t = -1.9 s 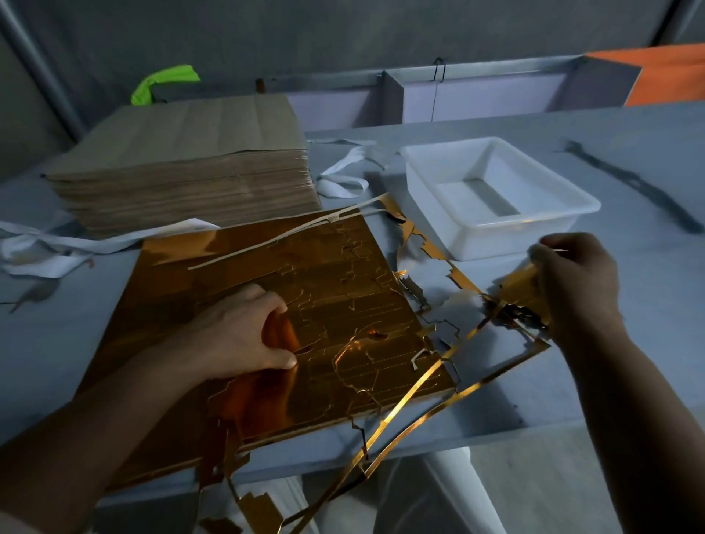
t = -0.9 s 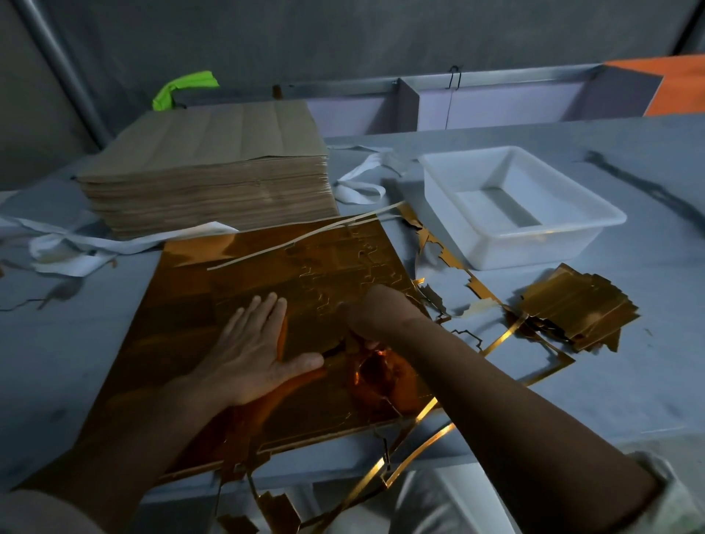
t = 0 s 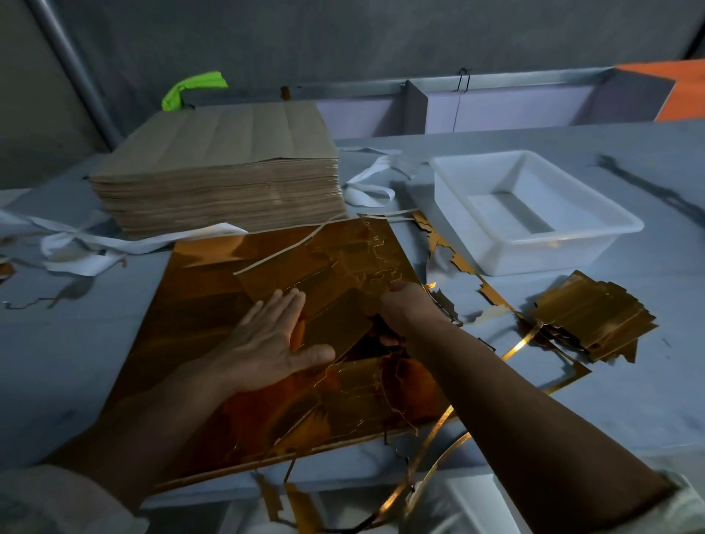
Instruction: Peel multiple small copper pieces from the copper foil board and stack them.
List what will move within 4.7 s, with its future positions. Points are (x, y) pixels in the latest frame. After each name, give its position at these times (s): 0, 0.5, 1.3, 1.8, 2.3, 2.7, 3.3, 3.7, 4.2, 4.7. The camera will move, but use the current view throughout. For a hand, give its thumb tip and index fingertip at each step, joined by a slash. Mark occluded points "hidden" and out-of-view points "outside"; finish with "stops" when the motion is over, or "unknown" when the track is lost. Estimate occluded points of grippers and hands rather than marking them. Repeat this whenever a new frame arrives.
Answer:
small copper foil piece: (344, 320) (344, 325) (366, 318) (397, 319) (477, 281) (585, 305) (587, 308) (598, 306) stops
small copper foil piece: hidden hidden hidden hidden hidden (340, 296) (340, 296) (340, 296) (367, 300) (365, 306)
copper foil scrap strips: (404, 373) (395, 370) (398, 367) (398, 367) (398, 367) (398, 367) (398, 367) (395, 361) (394, 375) (391, 378)
right hand: (367, 304)/(371, 303) (375, 305)/(373, 303) (395, 300)/(393, 293) (401, 299)/(396, 296) (505, 268)/(497, 257) (623, 294)/(623, 273) (618, 283)/(644, 268) (455, 261)/(449, 263) (372, 315)/(375, 320) (381, 308)/(383, 308)

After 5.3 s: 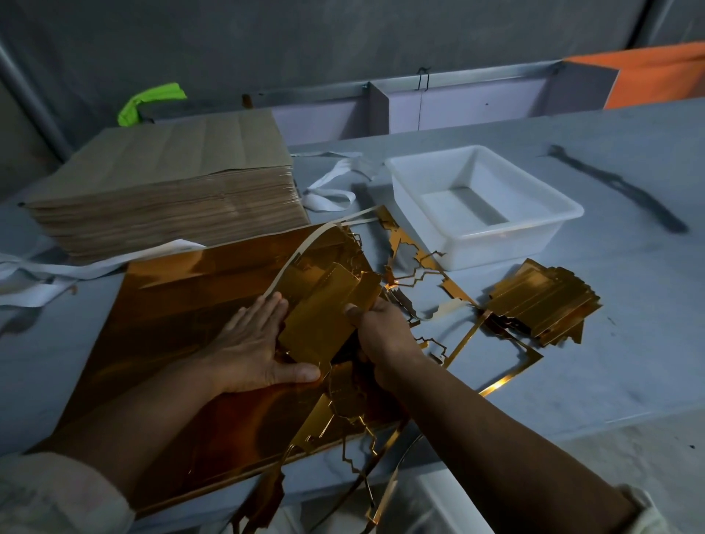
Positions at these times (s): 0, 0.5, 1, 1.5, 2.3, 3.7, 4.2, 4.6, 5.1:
small copper foil piece: (329, 313) (349, 297) (367, 308) (519, 263) (538, 290) stops
small copper foil piece: hidden hidden (311, 295) (311, 295) (311, 295) (293, 315) (321, 302) (378, 270) (407, 251)
copper foil scrap strips: (358, 385) (355, 385) (352, 383) (370, 366) (357, 369) (353, 365) (357, 365) (359, 361) (364, 352)
left hand: (317, 375)/(289, 296) (318, 376)/(290, 298) (317, 374)/(289, 299) (317, 365)/(290, 298) (277, 302)/(251, 280) (300, 260)/(303, 269) (284, 241)/(293, 254) (276, 258)/(284, 273) (276, 272)/(270, 281)
right hand: (350, 301)/(347, 300) (371, 288)/(366, 294) (374, 296)/(364, 299) (530, 265)/(530, 268) (366, 287)/(365, 266) (306, 295)/(309, 297) (342, 284)/(343, 286) (392, 260)/(393, 262) (423, 246)/(421, 250)

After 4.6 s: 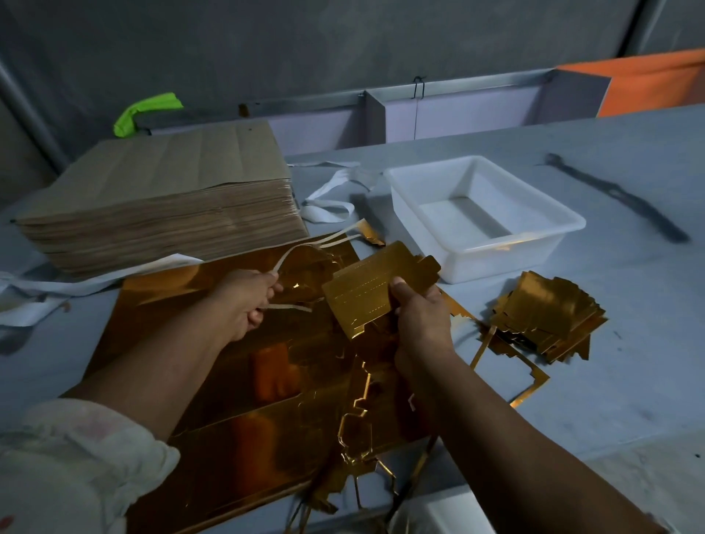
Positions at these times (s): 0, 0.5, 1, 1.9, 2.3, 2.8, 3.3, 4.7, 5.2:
small copper foil piece: (380, 286) (410, 266) (404, 259) (507, 260) (553, 298) (560, 301) stops
copper foil scrap strips: (361, 380) (366, 369) (364, 375) (372, 371) (380, 363) (375, 360) (381, 349) (367, 311) (369, 284)
left hand: (275, 274)/(283, 289) (275, 288)/(269, 296) (371, 308)/(375, 311) (333, 311)/(339, 309) (314, 295)/(296, 277) (347, 302)/(294, 287) (369, 345)/(329, 293) (372, 290)/(381, 283) (377, 230)/(395, 216)
right hand: (394, 275)/(395, 278) (425, 261)/(424, 265) (423, 257)/(419, 262) (515, 255)/(511, 256) (554, 284)/(596, 286) (404, 338)/(437, 292) (429, 315)/(432, 309) (371, 231)/(408, 211) (345, 277)/(332, 256)

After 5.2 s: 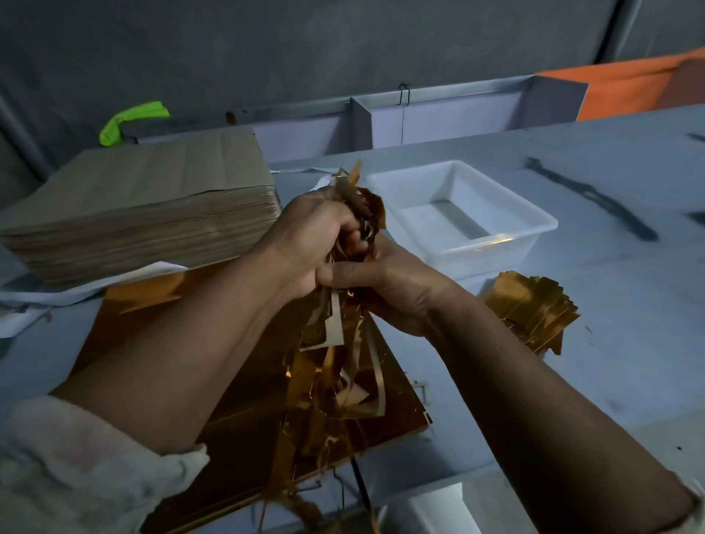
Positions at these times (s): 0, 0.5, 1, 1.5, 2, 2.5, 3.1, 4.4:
copper foil scrap strips: (345, 286) (403, 274) (414, 258) (392, 247) (325, 270) (319, 251) (329, 258) (228, 252)
left hand: (352, 234)/(367, 219) (346, 210)/(338, 218) (425, 357)/(422, 348) (369, 280)/(390, 293) (343, 232)/(351, 240) (329, 243)/(337, 226) (333, 249)/(334, 225) (235, 236)/(235, 243)
right hand: (320, 280)/(308, 259) (399, 241)/(396, 247) (432, 206)/(443, 168) (414, 203)/(418, 164) (321, 268)/(311, 239) (342, 250)/(350, 205) (338, 256)/(322, 259) (301, 264)/(301, 279)

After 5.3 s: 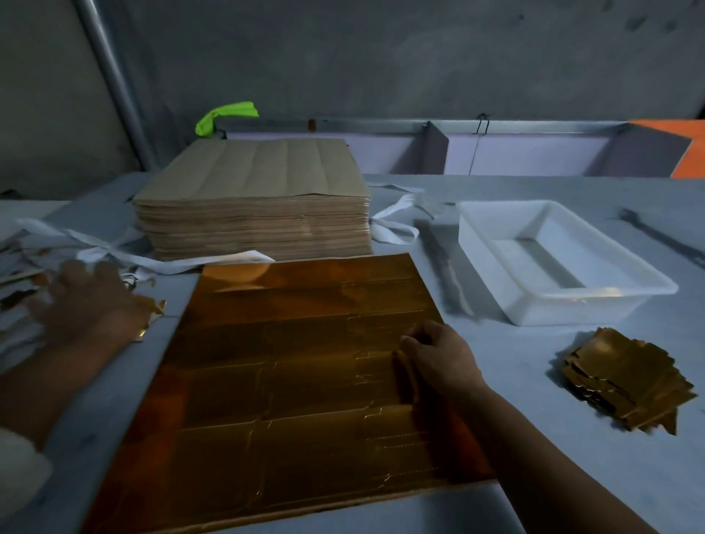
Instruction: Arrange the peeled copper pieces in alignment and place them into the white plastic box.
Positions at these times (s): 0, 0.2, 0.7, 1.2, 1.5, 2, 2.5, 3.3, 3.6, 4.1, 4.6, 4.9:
copper foil scrap strips: (132, 308) (114, 314) stops
large copper foil sheet: (303, 372) (303, 372) (327, 361) (333, 362) (340, 363) (320, 363) (320, 362) (317, 363) (318, 363) (320, 362) (321, 359) (322, 367)
left hand: (138, 302)/(88, 280) (208, 303)/(179, 279) (236, 321)/(188, 309) (235, 326)/(192, 324) (255, 330)/(210, 323) (455, 505)/(445, 388) (440, 513)/(443, 392) (446, 491)/(454, 404) (451, 477)/(455, 440) (462, 429)/(455, 426) (429, 380)/(427, 385) (461, 404)/(469, 372)
right hand: (401, 332)/(401, 337) (404, 333)/(402, 337) (431, 340)/(445, 327) (435, 342)/(443, 329) (450, 342)/(468, 326) (470, 336)/(468, 347) (473, 340)/(468, 346) (477, 340)/(467, 342) (478, 345)/(471, 348) (488, 342)/(480, 349) (482, 341)/(484, 348) (483, 338)/(474, 340)

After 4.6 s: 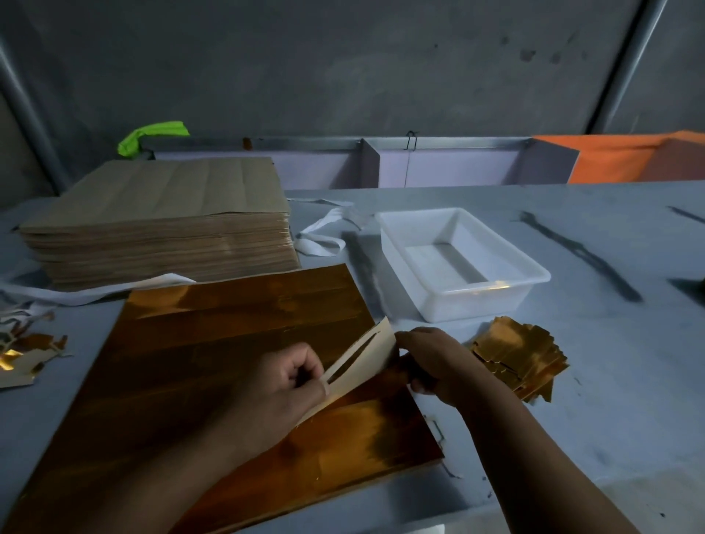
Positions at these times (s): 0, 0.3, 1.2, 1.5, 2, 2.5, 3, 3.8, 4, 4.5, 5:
left hand: (329, 381)/(326, 387) (353, 399)/(358, 368) unknown
right hand: (389, 339)/(392, 346) (389, 336)/(382, 339) (363, 319)/(354, 341) (343, 303)/(337, 314) (372, 318)/(357, 348) (388, 293)/(350, 324) (378, 291)/(339, 315) (376, 308)/(341, 331) (369, 315)/(342, 340) (379, 325)/(364, 346) (386, 332)/(363, 328)

